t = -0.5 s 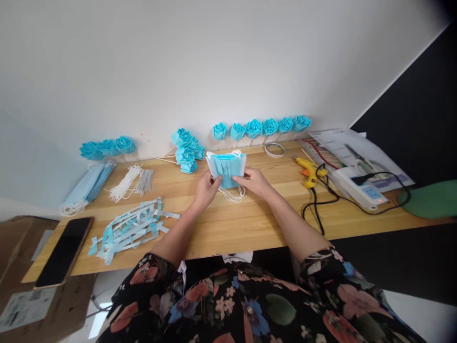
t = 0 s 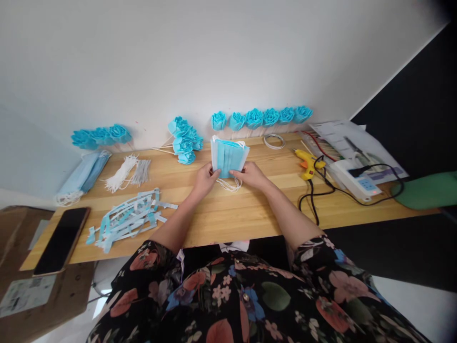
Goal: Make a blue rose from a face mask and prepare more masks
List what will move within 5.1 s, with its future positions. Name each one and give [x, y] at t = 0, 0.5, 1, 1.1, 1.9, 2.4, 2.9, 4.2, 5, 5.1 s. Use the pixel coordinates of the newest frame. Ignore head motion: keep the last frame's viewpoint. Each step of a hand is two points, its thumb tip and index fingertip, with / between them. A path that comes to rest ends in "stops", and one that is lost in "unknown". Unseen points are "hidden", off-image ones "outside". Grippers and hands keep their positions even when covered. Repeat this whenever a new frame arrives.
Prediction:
stack of blue face masks: [229, 158] [233, 158] [263, 137] [264, 137] [257, 139] [240, 149] [234, 158] stops
left hand: [219, 170]/[218, 171] [225, 173]/[222, 165] [228, 168]/[225, 163] [225, 166]/[223, 161] [221, 162]/[219, 158] [225, 170]/[220, 167] [222, 169]/[220, 169] [221, 169]/[218, 174] stops
right hand: [229, 172]/[236, 176] [231, 166]/[230, 166] [251, 147]/[250, 150] [252, 146]/[252, 147] [246, 150]/[246, 154] [234, 163]/[232, 164] [229, 169]/[229, 165] stops

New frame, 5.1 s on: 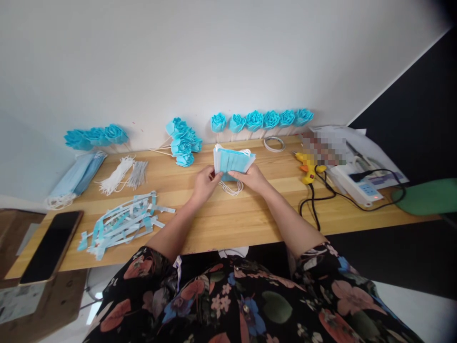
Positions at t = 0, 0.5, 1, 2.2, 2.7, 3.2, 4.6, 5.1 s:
stack of blue face masks: [233, 163] [232, 161] [236, 158] [251, 148] [231, 163] stops
left hand: [222, 173]/[218, 176] [221, 172]/[218, 174] [225, 172]/[221, 173] [221, 164]/[227, 165] [224, 173]/[220, 164] [220, 171]/[215, 170] [221, 170]/[217, 176] [223, 170]/[219, 174]
right hand: [228, 173]/[226, 167] [230, 170]/[230, 170] [235, 165]/[234, 167] [251, 152]/[247, 153] [233, 166]/[233, 171] [230, 170]/[235, 173] [232, 167]/[233, 169] [229, 170]/[229, 169]

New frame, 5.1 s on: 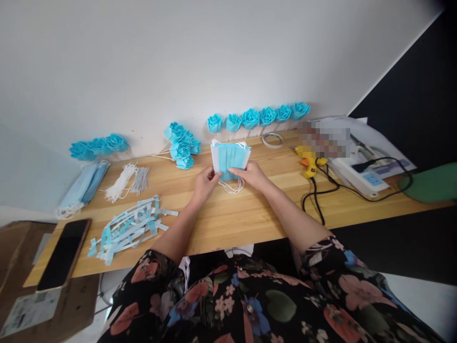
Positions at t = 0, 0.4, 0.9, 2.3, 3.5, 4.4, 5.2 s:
left hand: [223, 170]/[219, 175] [213, 164]/[215, 175] [214, 164]/[216, 173] [220, 174]/[218, 175] [228, 175]/[222, 173] [221, 171]/[219, 169] [221, 169]/[219, 172]
right hand: [228, 170]/[228, 169] [228, 170]/[229, 169] [229, 170]/[228, 169] [228, 172]/[231, 173] [237, 159]/[237, 161] [229, 169]/[229, 168] [229, 171]/[232, 175]

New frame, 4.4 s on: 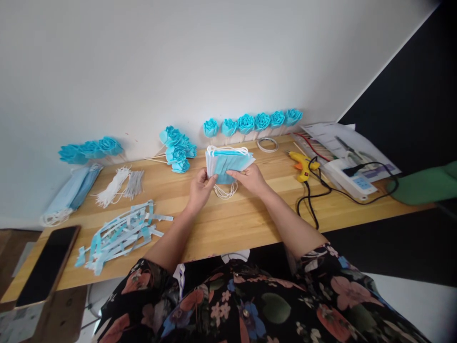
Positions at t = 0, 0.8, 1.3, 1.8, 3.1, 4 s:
stack of blue face masks: [228, 164] [225, 164] [214, 174] [223, 170] [218, 169] [233, 161]
left hand: [217, 175]/[215, 173] [217, 173]/[215, 176] [217, 183]/[228, 186] unknown

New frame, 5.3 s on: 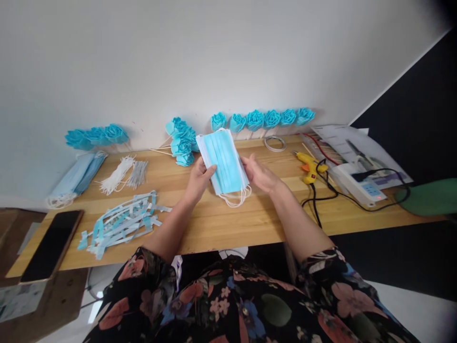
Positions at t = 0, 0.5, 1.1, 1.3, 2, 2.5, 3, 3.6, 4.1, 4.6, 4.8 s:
stack of blue face masks: [223, 162] [229, 156] [234, 159] [236, 161] [235, 164] [237, 160] [217, 148] [233, 160] [232, 163] [251, 149] [256, 146]
left hand: [218, 165]/[215, 157] [221, 167]/[217, 168] [223, 169]/[215, 162] [225, 170]/[216, 165] [218, 166]/[214, 168] [225, 171]/[219, 165] [211, 160]/[207, 160] [223, 169]/[218, 167] [223, 169]/[221, 160] [230, 174]/[227, 172] [226, 170]/[226, 175]
right hand: [243, 157]/[226, 161] [232, 167]/[232, 164] [228, 174]/[227, 167] [229, 172]/[229, 166] [229, 173]/[229, 163] [230, 170]/[230, 163] [228, 174]/[229, 172] [230, 169]/[229, 166] [227, 171]/[226, 164] [240, 159]/[240, 153] [248, 152]/[246, 148]

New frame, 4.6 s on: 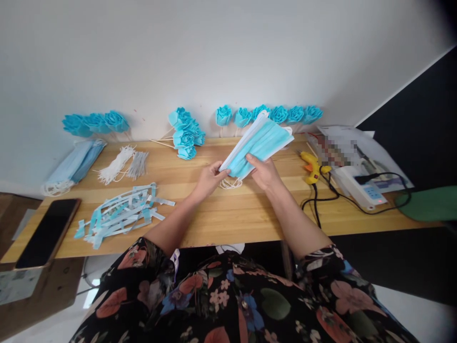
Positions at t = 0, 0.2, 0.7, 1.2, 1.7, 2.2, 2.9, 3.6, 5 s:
stack of blue face masks: [257, 146] [262, 142] [266, 142] [257, 145] [264, 159] [248, 151] [238, 157] [231, 162] [251, 146]
left hand: [233, 170]/[230, 168] [231, 166]/[229, 170] [225, 158]/[230, 164] [229, 163]/[230, 172] [225, 163]/[228, 164] [231, 168]/[227, 159] [224, 170]/[223, 168] [229, 164]/[227, 158] [229, 163]/[224, 153]
right hand: [246, 154]/[245, 149] [254, 148]/[251, 145] [258, 146]/[256, 144] [247, 152]/[249, 149] [253, 158]/[247, 153] [240, 160]/[238, 156] [232, 168]/[232, 164] [232, 170]/[235, 174] [239, 159]/[240, 154]

